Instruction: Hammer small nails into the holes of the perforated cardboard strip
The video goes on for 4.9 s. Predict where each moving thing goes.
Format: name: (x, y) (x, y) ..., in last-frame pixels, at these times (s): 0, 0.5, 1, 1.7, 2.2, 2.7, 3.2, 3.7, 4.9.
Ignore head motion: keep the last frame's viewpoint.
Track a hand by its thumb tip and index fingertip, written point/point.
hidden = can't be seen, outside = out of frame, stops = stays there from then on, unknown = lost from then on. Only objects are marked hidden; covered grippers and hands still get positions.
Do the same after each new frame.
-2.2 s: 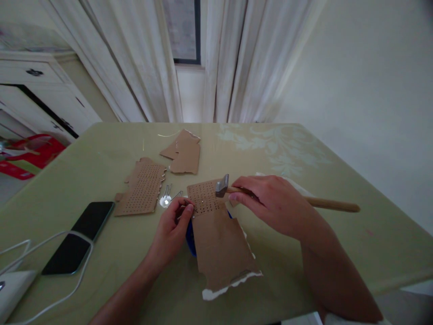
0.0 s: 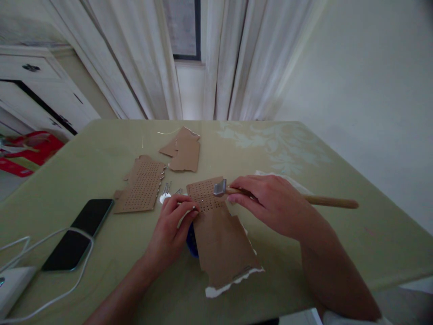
hammer with wooden handle: (231, 190) (222, 197) (212, 200) (211, 204) (222, 196) (234, 187) (232, 187) (216, 197) (229, 184)
left hand: (193, 209)/(199, 211) (193, 211)/(199, 213) (193, 213)/(200, 214) (194, 214)/(199, 217) (198, 214)/(196, 200) (206, 217)/(203, 198) (198, 212)/(199, 203) (205, 217)/(203, 208) (179, 194)/(177, 187)
right hand: (229, 195)/(232, 196) (217, 199)/(217, 204) (211, 203)/(217, 208) (209, 208)/(218, 211) unknown

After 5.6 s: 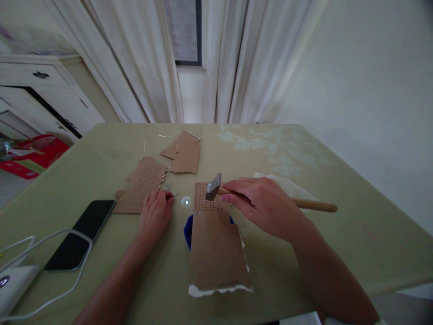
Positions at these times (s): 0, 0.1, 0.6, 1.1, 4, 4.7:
hammer with wooden handle: (225, 191) (225, 191) (229, 189) (228, 190) (221, 196) (219, 202)
small steel nail: (173, 196) (175, 193) (199, 200) (203, 206) (205, 212) (206, 212)
left hand: (171, 198)/(172, 199) (174, 194)/(174, 194) (195, 199)/(194, 199) (196, 207)/(195, 205) (208, 223)/(203, 194) (207, 222)/(203, 193)
right hand: (223, 194)/(221, 198) (223, 193)/(222, 198) (226, 192)/(226, 196) (226, 193)/(225, 196) (217, 200)/(213, 200) (216, 205)/(213, 204)

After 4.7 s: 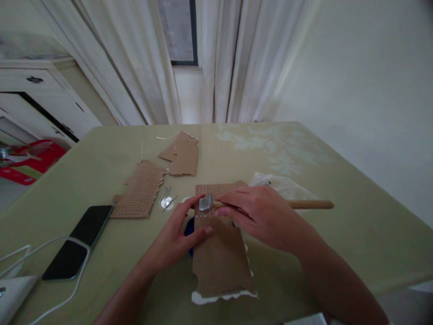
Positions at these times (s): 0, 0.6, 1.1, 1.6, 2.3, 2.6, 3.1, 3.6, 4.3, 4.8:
hammer with wooden handle: (218, 204) (229, 194) (229, 194) (226, 198) stops
small steel nail: hidden (170, 200) (175, 191) (203, 206) (204, 210) stops
left hand: (207, 225)/(202, 195) (168, 202)/(169, 205) (173, 195)/(175, 191) (198, 206)/(200, 207) (200, 209)/(203, 210) (200, 210)/(203, 211) stops
right hand: (215, 208)/(212, 207) (225, 198)/(224, 201) (225, 199)/(221, 199) (225, 201)/(222, 202) (225, 200)/(221, 201) (224, 202)/(221, 201) (225, 202)/(223, 204) (225, 202)/(222, 201) stops

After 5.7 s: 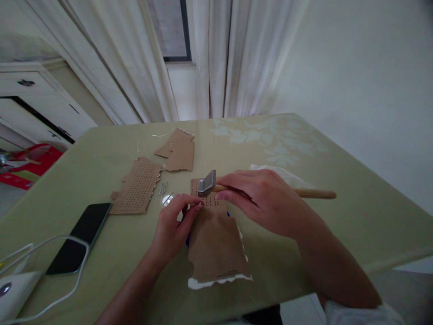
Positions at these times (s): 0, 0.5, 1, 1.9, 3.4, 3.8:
hammer with wooden handle: (220, 188) (220, 188) (219, 188) (218, 189) (213, 195) (215, 191)

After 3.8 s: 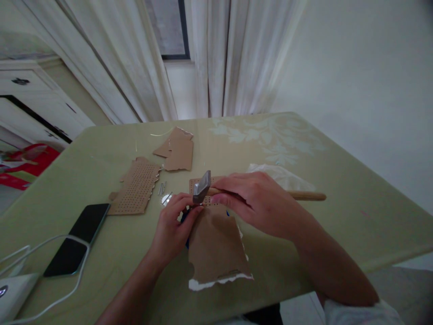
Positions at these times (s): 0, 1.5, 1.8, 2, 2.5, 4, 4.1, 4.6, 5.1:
hammer with wooden handle: (214, 191) (212, 197) (210, 200) (211, 201) (209, 201) hidden (212, 202) (203, 206) (209, 199)
left hand: (198, 205)/(201, 209) (208, 222)/(202, 194) (207, 219)/(204, 195) (208, 218)/(208, 199) stops
right hand: (213, 195)/(211, 198) (211, 199)/(206, 197) (210, 202)/(211, 206) (210, 203)/(209, 205) (209, 203)/(207, 207) unknown

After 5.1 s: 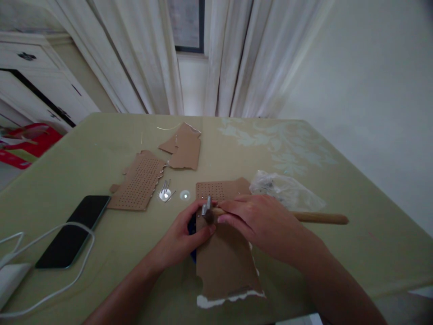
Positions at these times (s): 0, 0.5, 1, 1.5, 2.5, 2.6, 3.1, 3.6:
hammer with wooden handle: (218, 206) (225, 199) (235, 190) (235, 192) (233, 192) (233, 192) (240, 195) (237, 193)
small steel nail: (170, 196) (170, 196) (172, 195) (182, 191) (209, 207) stops
left hand: (215, 224)/(215, 204) (210, 222)/(208, 198) (175, 193)/(171, 192) (179, 192)/(178, 192) (205, 207)/(207, 208) stops

